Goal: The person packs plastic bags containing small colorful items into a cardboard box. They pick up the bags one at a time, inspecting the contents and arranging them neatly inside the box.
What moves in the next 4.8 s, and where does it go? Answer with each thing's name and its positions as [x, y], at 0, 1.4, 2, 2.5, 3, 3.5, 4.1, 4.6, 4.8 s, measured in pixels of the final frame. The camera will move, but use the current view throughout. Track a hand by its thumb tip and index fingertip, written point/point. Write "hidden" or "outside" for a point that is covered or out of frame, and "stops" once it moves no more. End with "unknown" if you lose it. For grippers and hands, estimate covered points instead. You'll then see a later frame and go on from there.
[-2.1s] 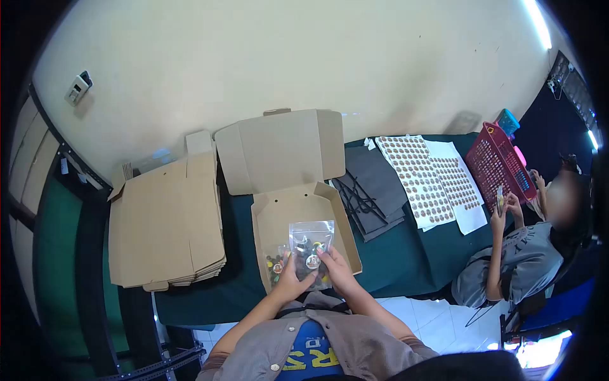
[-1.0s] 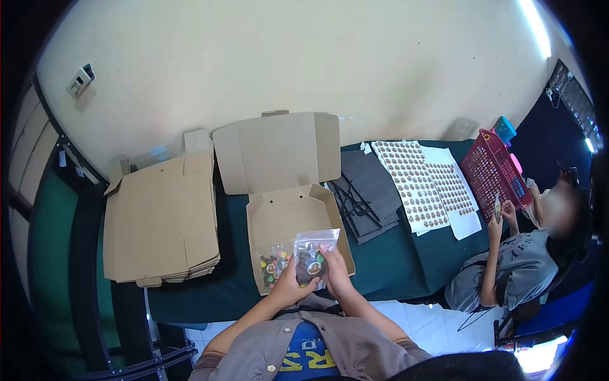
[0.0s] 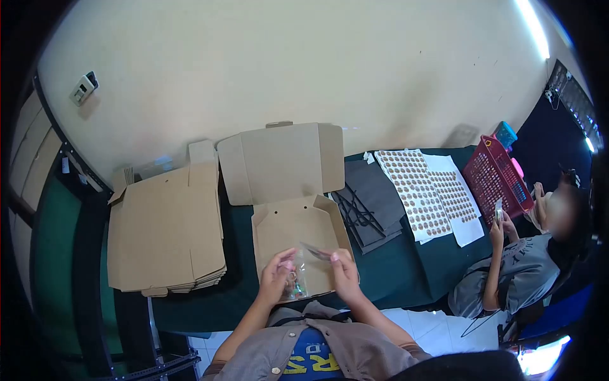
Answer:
zip bag of dark and green pieces: [318, 254] [305, 255] [294, 208] [292, 245] [296, 221] [298, 224] [298, 251] [307, 269] [303, 259]
left hand: [286, 261]/[291, 250] [290, 252]/[286, 247] [306, 234]/[298, 201] [266, 223]/[279, 221] [295, 231]/[286, 210] [300, 241]/[286, 212] [287, 238]/[292, 237] [292, 243]/[299, 244] [285, 242]/[288, 238]
right hand: [334, 256]/[322, 252] [321, 247]/[314, 242] [316, 243]/[298, 197] [310, 205]/[313, 213] [315, 218]/[323, 199] [302, 232]/[302, 216] [302, 241]/[302, 243] [324, 243]/[311, 244] [312, 273]/[308, 261]

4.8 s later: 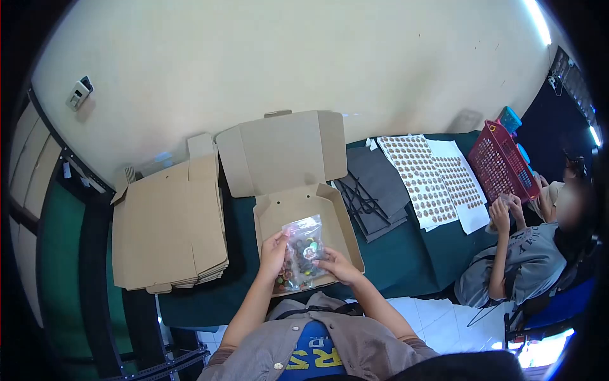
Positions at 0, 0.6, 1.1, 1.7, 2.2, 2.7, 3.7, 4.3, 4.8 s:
zip bag of dark and green pieces: [305, 250] [322, 259] [315, 257] [312, 256] [310, 253] [306, 258] [309, 257] [310, 259] [315, 265]
left hand: [287, 233]/[290, 228] [287, 268]/[284, 262] [292, 274]/[280, 263] stops
right hand: [315, 264]/[311, 251] [322, 265]/[330, 259] [318, 259]/[331, 255] [306, 270]/[311, 270] [305, 262]/[309, 260] [309, 262]/[311, 260] [312, 264]/[310, 261] [316, 269]/[311, 256] [352, 239]/[355, 232]

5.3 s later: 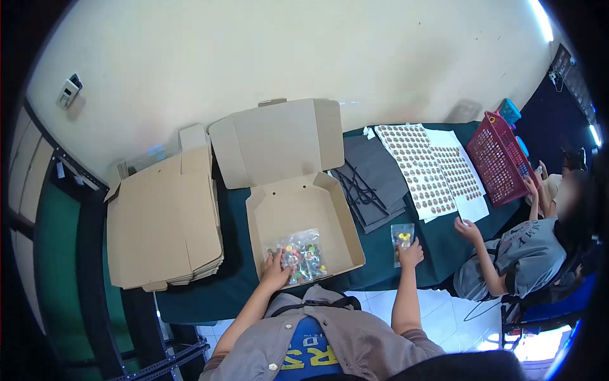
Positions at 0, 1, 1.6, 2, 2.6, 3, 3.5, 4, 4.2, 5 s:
zip bag of dark and yellow pieces: [402, 244] [324, 313] [352, 322] [395, 367] [280, 342] [266, 366] [341, 334] [344, 292] [345, 310] [273, 311]
left hand: [290, 267]/[279, 250] [304, 242]/[302, 230] [304, 244]/[300, 230] [313, 258]/[298, 229] [293, 244]/[287, 227] [311, 254]/[299, 229] [306, 250]/[297, 234] [317, 261]/[306, 233] [318, 263]/[306, 233] [292, 244]/[292, 232]
right hand: [402, 244]/[416, 240] [317, 240]/[312, 228] [314, 244]/[313, 228] [316, 243]/[315, 231] [309, 245]/[307, 230] [314, 240]/[312, 231] [313, 245]/[307, 232] [319, 246]/[312, 232] [321, 242]/[315, 228] [311, 250]/[309, 236]

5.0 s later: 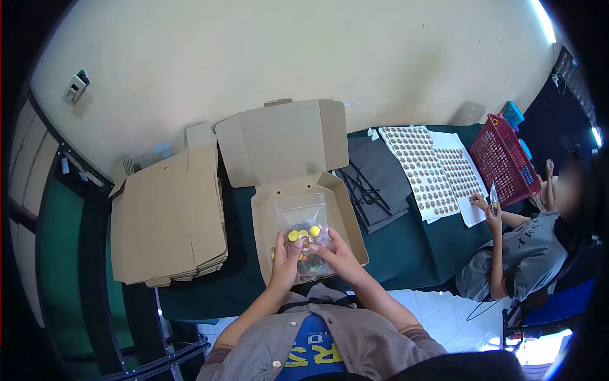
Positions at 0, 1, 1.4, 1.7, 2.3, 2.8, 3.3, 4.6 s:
zip bag of dark and yellow pieces: [303, 233] [312, 246] [310, 244] [308, 243] [317, 246] [310, 244] [325, 250] [312, 242]
left hand: [297, 241]/[296, 229] [320, 262]/[300, 232] [308, 249]/[295, 231] [300, 246]/[290, 229] [322, 263]/[302, 233] [312, 254]/[298, 233] [324, 265]/[313, 238] [311, 251]/[309, 244]
right hand: [315, 247]/[313, 233] [317, 244]/[314, 236] [317, 246]/[313, 233] [317, 246]/[313, 234] [322, 243]/[319, 233] [319, 247]/[313, 233] [333, 231]/[330, 226] [322, 234]/[329, 222]

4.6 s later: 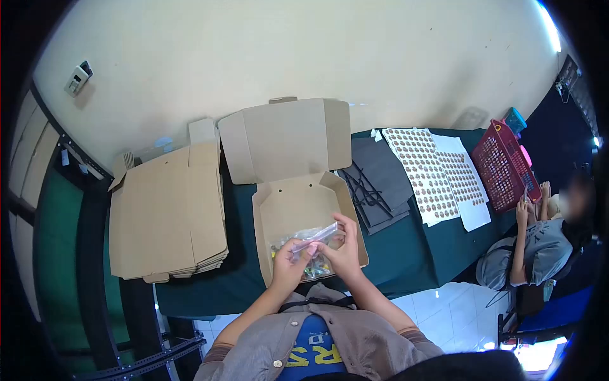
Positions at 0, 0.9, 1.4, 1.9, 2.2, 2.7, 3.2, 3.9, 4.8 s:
zip bag of dark and yellow pieces: [315, 241] [323, 253] [321, 230] [320, 241] [316, 250] [320, 254] [313, 236] [315, 240] [353, 232]
left hand: [314, 250]/[312, 243] [305, 245]/[313, 246] [318, 256]/[308, 228] [321, 257]/[315, 242] [317, 255]/[316, 248] [303, 249]/[313, 246] [304, 241]/[309, 234] [314, 251]/[308, 239] [302, 247]/[311, 246]
right hand: [325, 234]/[332, 222] [332, 241]/[325, 240] [336, 239]/[330, 222] [326, 244]/[319, 236] [321, 246]/[326, 232] [336, 236]/[321, 237] [322, 241]/[334, 211] [324, 239]/[319, 231] [369, 235]/[361, 232]

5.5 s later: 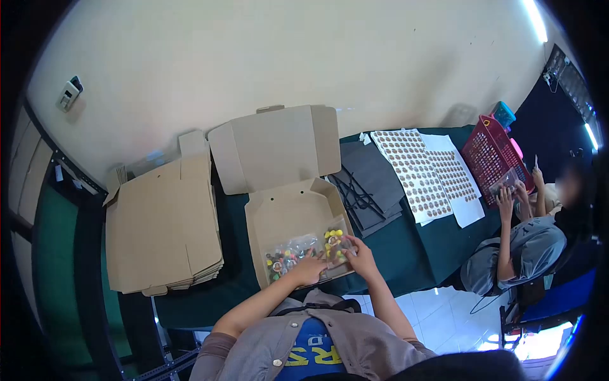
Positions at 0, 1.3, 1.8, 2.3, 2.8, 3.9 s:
zip bag of dark and yellow pieces: [335, 246] [326, 252] [323, 250] [330, 255] stops
zip bag of dark and orange pieces: [504, 186] [504, 186] [504, 186] [504, 186] [504, 186] [311, 222]
left hand: [318, 273]/[331, 267] [285, 266]/[279, 249] [291, 277]/[284, 257] [289, 276]/[280, 257] [291, 271]/[284, 253] [305, 237]/[301, 227]
right hand: [345, 251]/[348, 237] [331, 261]/[338, 247] [312, 271]/[315, 269] [312, 271]/[310, 262] [384, 233]/[387, 221] [316, 233]/[315, 226]

